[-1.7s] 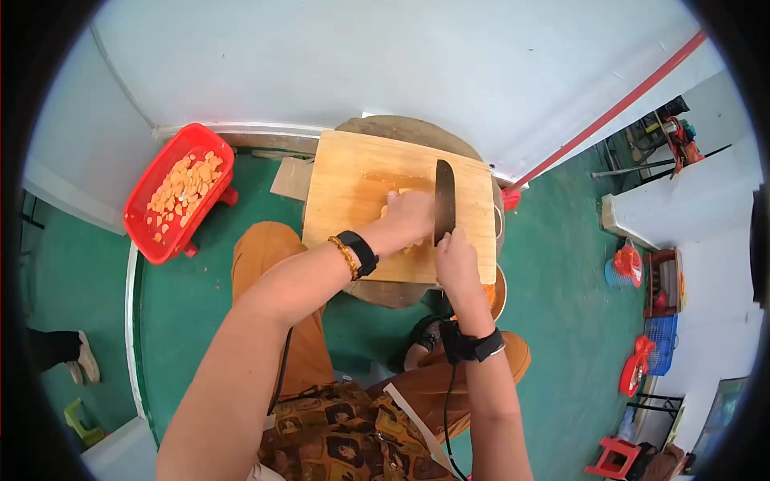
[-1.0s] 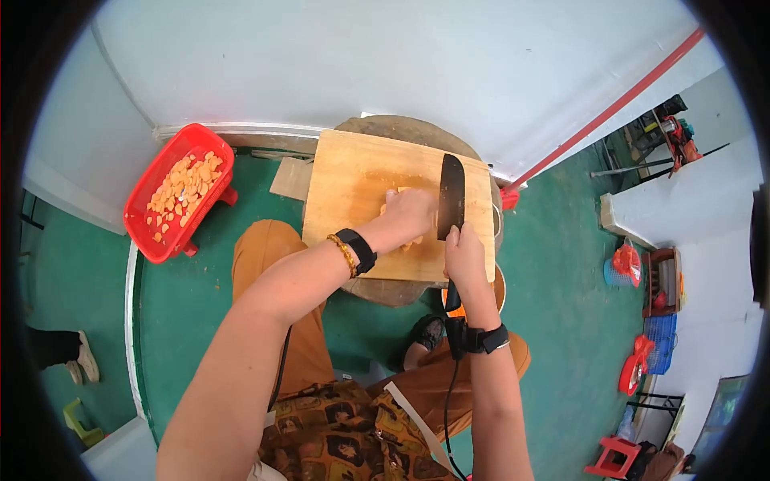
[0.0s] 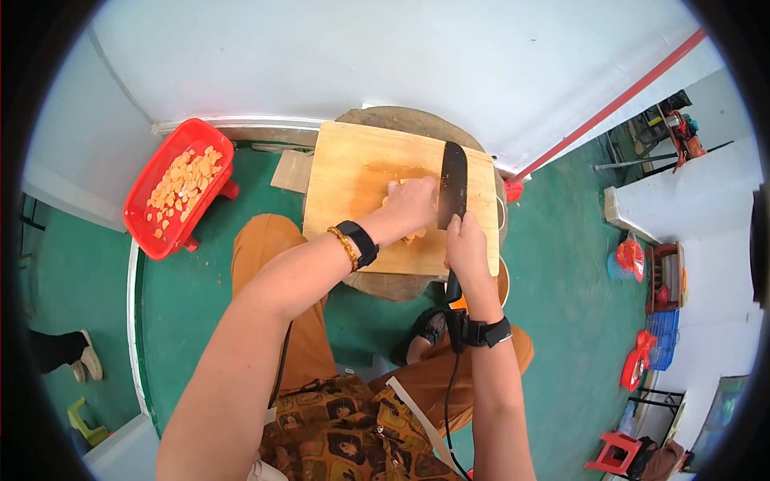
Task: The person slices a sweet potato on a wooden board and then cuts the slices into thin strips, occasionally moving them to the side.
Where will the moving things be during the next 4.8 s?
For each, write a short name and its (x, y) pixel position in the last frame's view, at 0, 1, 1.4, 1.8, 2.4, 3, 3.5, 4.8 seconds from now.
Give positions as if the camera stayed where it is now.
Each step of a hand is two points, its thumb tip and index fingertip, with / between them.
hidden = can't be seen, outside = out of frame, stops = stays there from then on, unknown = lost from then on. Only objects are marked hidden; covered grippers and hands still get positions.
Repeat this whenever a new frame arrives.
orange sweet potato slices: (415, 233) (415, 232) (414, 234) (412, 232) (414, 207) (431, 213) (428, 216) (429, 220)
left hand: (426, 205)/(430, 197) (429, 204)/(431, 183) (429, 205)/(430, 183) (430, 216)/(429, 198) (408, 219)/(409, 203) (423, 218)/(425, 213) (418, 215)/(419, 215) (417, 214)/(417, 212)

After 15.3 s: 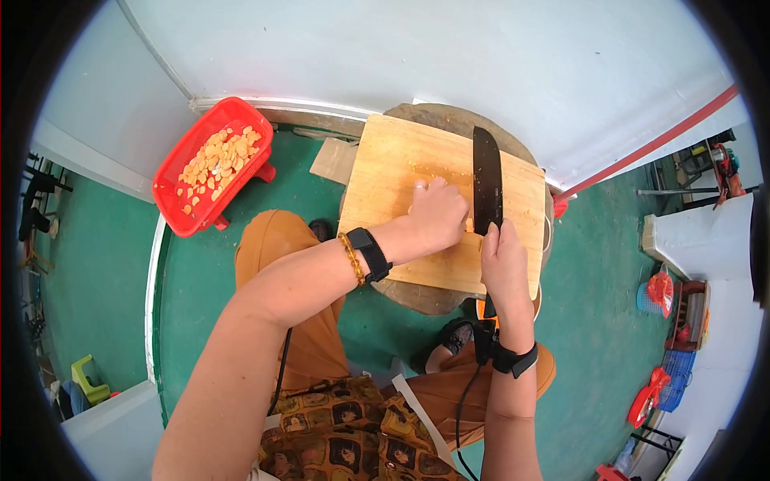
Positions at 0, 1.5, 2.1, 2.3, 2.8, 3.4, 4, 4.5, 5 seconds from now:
black kitchen knife: (487, 202) (484, 207) (493, 203) (508, 201) (501, 215) (481, 218) (478, 213) (482, 208) (479, 205)
orange sweet potato slices: (468, 225) (467, 225) (468, 223) (472, 226) (434, 243) (456, 225) stops
left hand: (454, 223)/(454, 224) (451, 222)/(451, 225) (452, 223)/(452, 222) (456, 227)/(455, 225) (461, 215)/(464, 204) (447, 226)/(445, 219) stops
right hand: (489, 228)/(492, 238) (486, 229)/(489, 238) (496, 228)/(498, 239) (511, 225)/(509, 234) (505, 238)/(505, 248) (486, 240)/(488, 248) (482, 233)/(484, 243) stops

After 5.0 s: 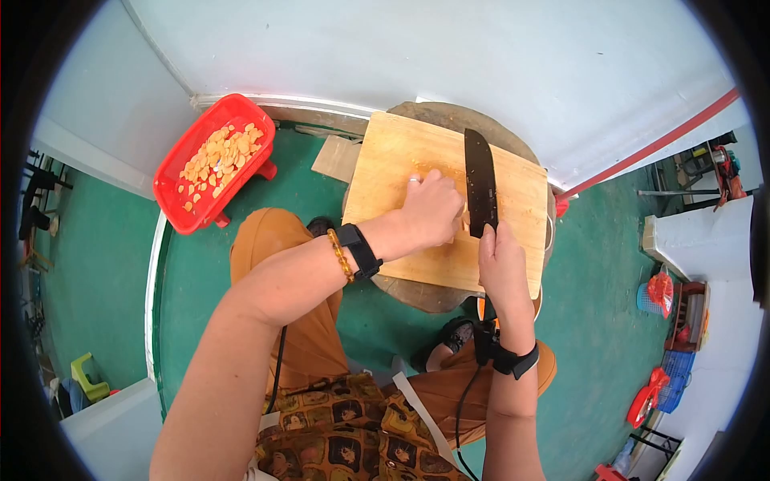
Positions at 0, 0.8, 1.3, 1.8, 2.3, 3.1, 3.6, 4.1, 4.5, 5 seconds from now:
orange sweet potato slices: (461, 224) (436, 235) (436, 234) (437, 232) (439, 231) (440, 238) (443, 239) (438, 239) stops
left hand: (449, 222)/(449, 219) (439, 206)/(441, 206) (444, 198)/(446, 199) (441, 197)/(442, 198) (442, 197)/(443, 196) (446, 216)/(446, 213) (452, 217)/(452, 213) (445, 213)/(445, 213) (447, 212)/(447, 214) (447, 206)/(448, 208)

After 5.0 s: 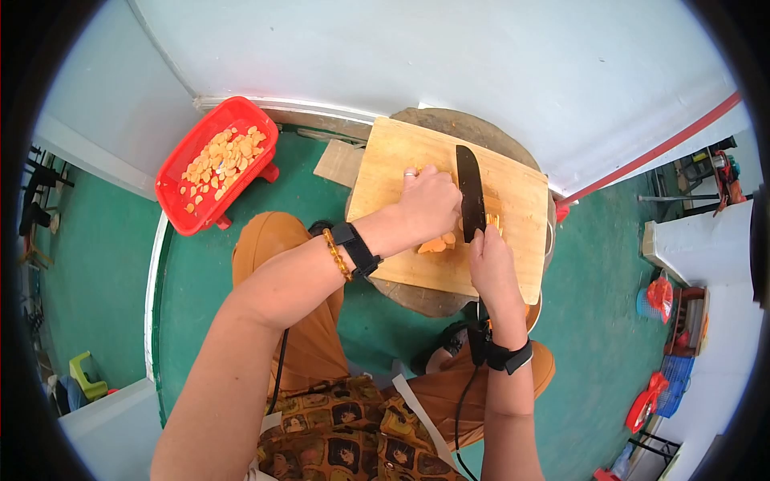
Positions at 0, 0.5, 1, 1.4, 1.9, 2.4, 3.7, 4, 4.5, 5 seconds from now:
orange sweet potato slices: (439, 242) (439, 240) (439, 240) (439, 240) (438, 240) (442, 243) (468, 233) (464, 231) (460, 238) (459, 238)
left hand: (448, 212)/(449, 214) (444, 207)/(446, 210) (444, 207)/(447, 210) (444, 206)/(446, 210) (443, 206)/(445, 210) (444, 222)/(443, 220) (457, 222)/(460, 219) (451, 226)/(452, 220) stops

